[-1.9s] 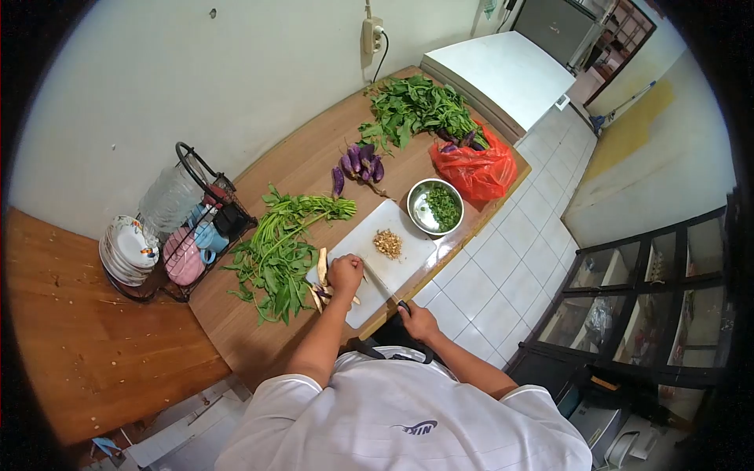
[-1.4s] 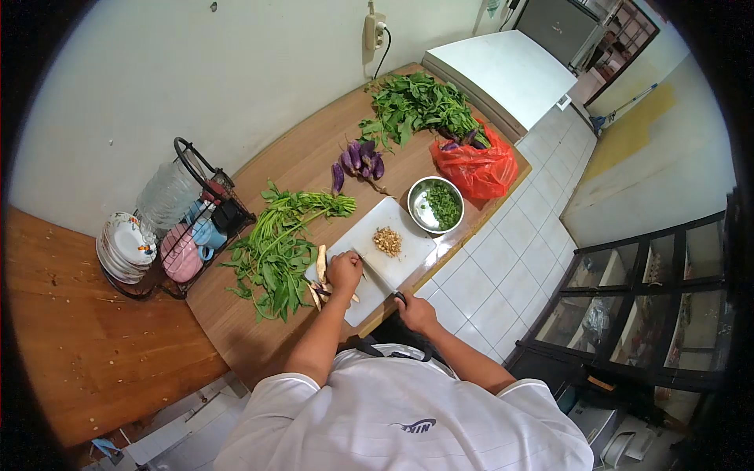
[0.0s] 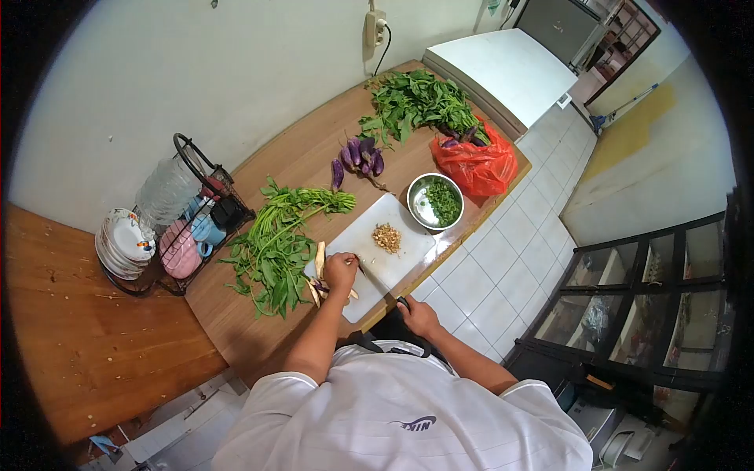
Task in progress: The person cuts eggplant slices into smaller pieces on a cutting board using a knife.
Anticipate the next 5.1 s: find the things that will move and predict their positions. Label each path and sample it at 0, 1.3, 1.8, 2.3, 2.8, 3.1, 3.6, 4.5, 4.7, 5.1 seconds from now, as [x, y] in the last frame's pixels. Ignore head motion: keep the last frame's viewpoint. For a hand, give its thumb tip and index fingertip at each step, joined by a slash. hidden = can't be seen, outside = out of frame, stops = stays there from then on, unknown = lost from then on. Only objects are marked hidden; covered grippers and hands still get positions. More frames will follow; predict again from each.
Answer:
left hand: [356, 259]/[354, 258] [355, 261]/[354, 259] [356, 261]/[353, 259] [355, 260]/[352, 260] [354, 261]/[352, 260] [354, 262]/[352, 261] [354, 262]/[352, 260] [355, 262]/[352, 262] [359, 260]/[358, 259] [342, 266]/[339, 260]

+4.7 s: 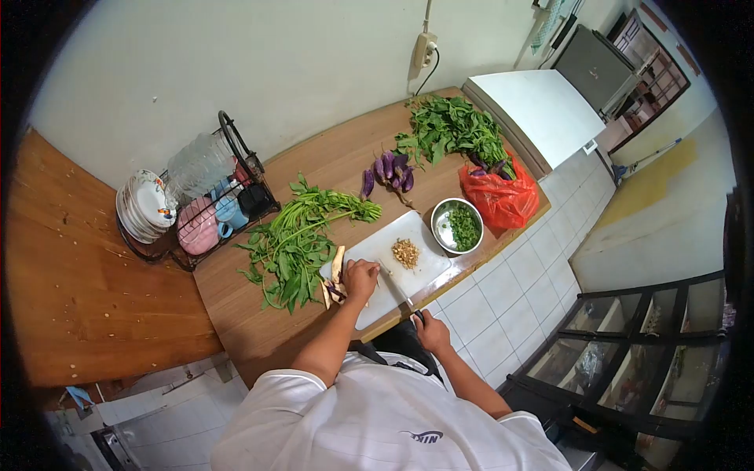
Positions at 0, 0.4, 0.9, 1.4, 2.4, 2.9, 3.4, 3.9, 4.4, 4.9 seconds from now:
kitchen knife with black handle: [401, 293] [394, 288] [398, 276] [415, 286] [412, 294] [404, 281] [413, 287] [411, 277] [405, 291] [421, 280]
thin eggplant strip: [375, 279] [376, 281] [376, 281] [376, 281] [391, 275] [391, 276] hidden hidden hidden hidden
left hand: [377, 269]/[376, 268] [359, 272]/[358, 266] [361, 279]/[360, 274] [395, 261]/[379, 245] [388, 275]/[383, 272] [388, 275]/[385, 274] [388, 276]/[377, 272] [389, 276]/[381, 276] [372, 277]/[369, 273] [395, 264]/[387, 264]
right hand: [414, 317]/[421, 318] [409, 312]/[416, 311] [412, 300]/[421, 298] [425, 311]/[435, 309] [431, 314]/[435, 316] [424, 297]/[427, 296] [438, 306]/[439, 302] [430, 298]/[434, 297] [429, 313]/[433, 310] [436, 305]/[440, 300]

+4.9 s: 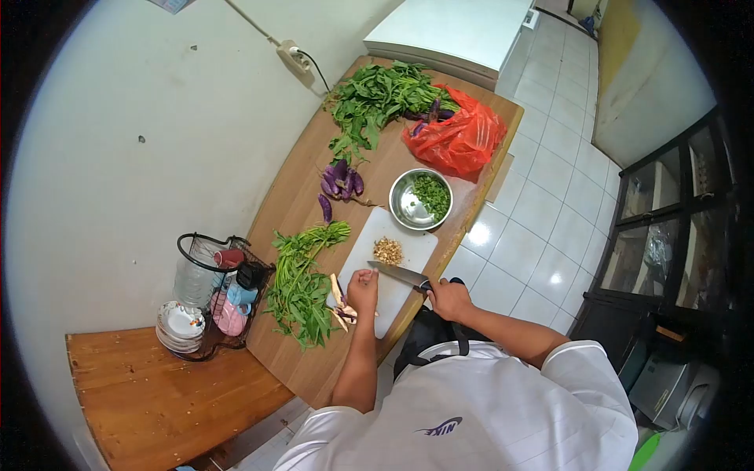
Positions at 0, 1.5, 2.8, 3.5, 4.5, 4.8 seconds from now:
kitchen knife with black handle: [404, 276] [415, 287] [393, 295] [392, 291] [387, 291] [395, 295]
left hand: [376, 271]/[371, 274] [367, 281]/[362, 277] stops
right hand: [428, 293]/[434, 284] [439, 314]/[449, 308] [416, 311]/[427, 312] [414, 307]/[422, 302] [409, 306]/[419, 304] [418, 311]/[428, 314]

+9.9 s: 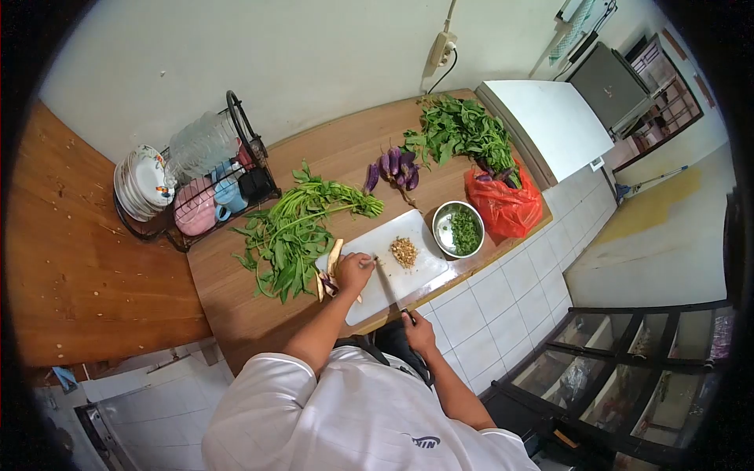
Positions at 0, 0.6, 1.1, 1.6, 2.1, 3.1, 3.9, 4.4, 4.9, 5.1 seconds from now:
kitchen knife with black handle: [390, 290] [391, 274] [394, 288] [392, 287] [394, 285] [399, 291] [402, 278] [402, 280] [421, 291] [417, 298]
left hand: [373, 263]/[369, 261] [374, 261]/[369, 255] [375, 258]/[370, 257] [375, 260]/[371, 257] [376, 260]/[372, 258] [378, 259]/[377, 258] [348, 270]/[347, 265] [380, 262]/[375, 255] [401, 250]/[391, 235] [404, 246]/[397, 238]
right hand: [404, 313]/[408, 313] [403, 296]/[408, 300] [406, 309]/[410, 315] [402, 312]/[407, 314] [405, 310]/[410, 310] [414, 319]/[417, 322] [414, 307]/[417, 306] [409, 308]/[415, 306] [427, 322]/[435, 323] [426, 327]/[432, 325]

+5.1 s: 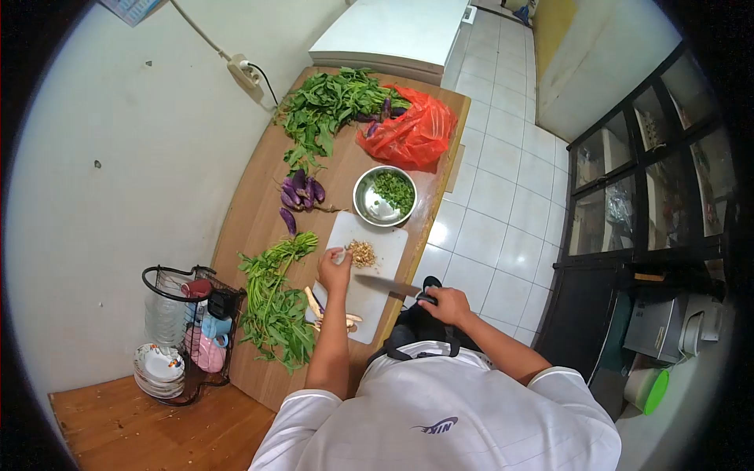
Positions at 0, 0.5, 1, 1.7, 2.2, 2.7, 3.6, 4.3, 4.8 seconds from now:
kitchen knife with black handle: [394, 286] [391, 268] [396, 274] [387, 286] [383, 289] [379, 291] [368, 289] [378, 291] [366, 288]
pale eggplant strip: hidden [352, 320] [346, 295] stops
left hand: [350, 253]/[341, 251] [347, 302]/[337, 294] [351, 289]/[348, 286] [351, 295]/[344, 291] stops
right hand: [420, 304]/[427, 296] [424, 275]/[429, 270] [430, 275]/[435, 272] [425, 288]/[432, 288] [410, 293]/[418, 292] [407, 294]/[414, 292] [396, 292]/[402, 288] [402, 295]/[407, 290] [394, 292]/[400, 286]

